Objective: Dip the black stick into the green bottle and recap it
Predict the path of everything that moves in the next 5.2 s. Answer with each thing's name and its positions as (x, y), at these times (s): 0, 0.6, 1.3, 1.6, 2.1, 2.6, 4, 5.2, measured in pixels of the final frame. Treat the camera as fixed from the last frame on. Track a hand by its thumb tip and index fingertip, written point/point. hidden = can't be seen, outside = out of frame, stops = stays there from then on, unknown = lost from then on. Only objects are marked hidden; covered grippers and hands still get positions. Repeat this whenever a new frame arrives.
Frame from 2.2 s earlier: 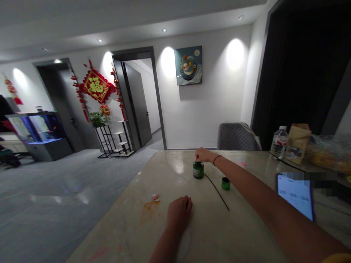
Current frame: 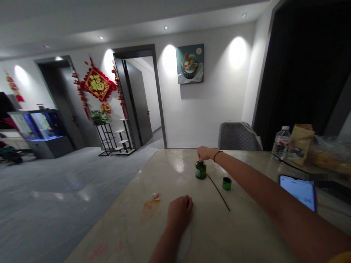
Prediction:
dark green glass bottle: (201, 170) (201, 170) (201, 170) (201, 170) (201, 170) (201, 170) (199, 186) (201, 199)
green bottle cap: (227, 184) (227, 184) (227, 184) (227, 184) (227, 184) (225, 181) (198, 171) (199, 184)
short white stick: hidden hidden hidden (202, 154) (224, 178) (237, 205) stops
left hand: (190, 198)/(189, 206) (191, 198)/(190, 206) (191, 198)/(190, 205) (191, 198)/(190, 205) (191, 197)/(190, 205) (191, 197)/(189, 204) (193, 198)/(190, 198) (204, 213)/(196, 202)
right hand: (202, 161)/(200, 159) (202, 161)/(200, 159) (201, 162)/(200, 160) (203, 149)/(204, 147) (222, 163)/(222, 161) (224, 181)/(225, 178) (196, 180)/(196, 173) (219, 179)/(216, 188)

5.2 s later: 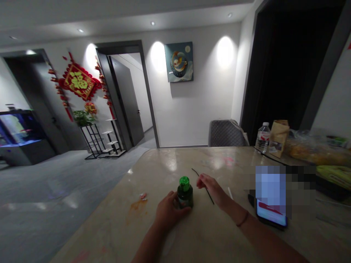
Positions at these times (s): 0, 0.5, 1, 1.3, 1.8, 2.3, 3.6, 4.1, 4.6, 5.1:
dark green glass bottle: (185, 197) (184, 195) (182, 188) (182, 189) (185, 190) (187, 186) stops
green bottle cap: (184, 183) (184, 181) (181, 175) (181, 175) (184, 176) (186, 172) stops
short white stick: (230, 193) (227, 201) (225, 207) (221, 205) (213, 194) (203, 191) (205, 194) stops
left hand: (188, 210)/(182, 200) (187, 207)/(180, 195) (181, 201)/(178, 206) (178, 198)/(178, 203) (181, 199)/(181, 201) (182, 202)/(185, 200) (183, 185)/(178, 197) (175, 181)/(178, 207) (182, 182)/(179, 194) (178, 185)/(175, 181)
right hand: (201, 176)/(199, 185) (217, 182)/(215, 181) (218, 192)/(216, 188) (216, 191)/(214, 190) (212, 185)/(210, 184) (203, 193)/(201, 187) (201, 184)/(210, 189) (219, 171)/(220, 193) (207, 171)/(209, 188) (183, 172)/(187, 164)

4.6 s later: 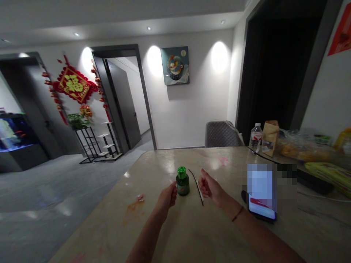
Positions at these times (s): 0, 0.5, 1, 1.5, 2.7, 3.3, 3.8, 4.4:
green bottle cap: (182, 172) (182, 172) (182, 172) (179, 170) (189, 169) (185, 170) stops
left hand: (178, 181)/(175, 194) (173, 185)/(171, 181) (178, 189)/(172, 181) (188, 186)/(180, 179) (194, 190)/(186, 179) stops
right hand: (201, 170)/(203, 186) (179, 172)/(183, 165) (176, 179)/(180, 176) (173, 175)/(180, 174) (183, 172)/(185, 164) (185, 164)/(188, 159) (183, 172)/(185, 156) (184, 173)/(183, 158)

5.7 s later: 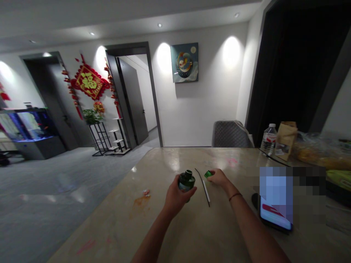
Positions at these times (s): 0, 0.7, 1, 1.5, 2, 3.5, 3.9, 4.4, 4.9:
dark green glass bottle: (186, 182) (186, 180) (182, 176) (183, 178) (182, 186) (184, 183) stops
thin black stick: (203, 186) (203, 186) (203, 186) (203, 186) (203, 186) (205, 186) (199, 183) (202, 165) (198, 153)
left hand: (196, 188)/(188, 179) (195, 186)/(187, 176) (192, 182)/(183, 171) (191, 185)/(181, 172) (188, 191)/(180, 179) (184, 193)/(179, 183) stops
right hand: (209, 178)/(207, 174) (199, 167)/(196, 166) (192, 173)/(188, 181) (189, 172)/(186, 183) (187, 179)/(186, 184) (205, 187)/(203, 183) (209, 191)/(209, 185) (204, 167)/(201, 166) (193, 160)/(194, 156)

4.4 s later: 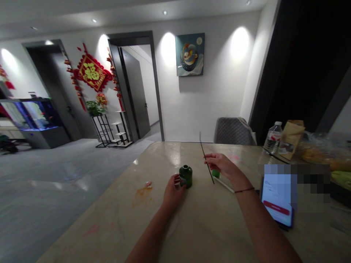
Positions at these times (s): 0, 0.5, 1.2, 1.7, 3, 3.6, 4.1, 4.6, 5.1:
thin black stick: (206, 159) (201, 147) (191, 153) stops
short white stick: (224, 186) hidden hidden hidden (219, 159) (195, 158) (187, 164) hidden hidden
right hand: (207, 161)/(203, 160) (195, 154)/(197, 150) (204, 167)/(203, 168) unknown

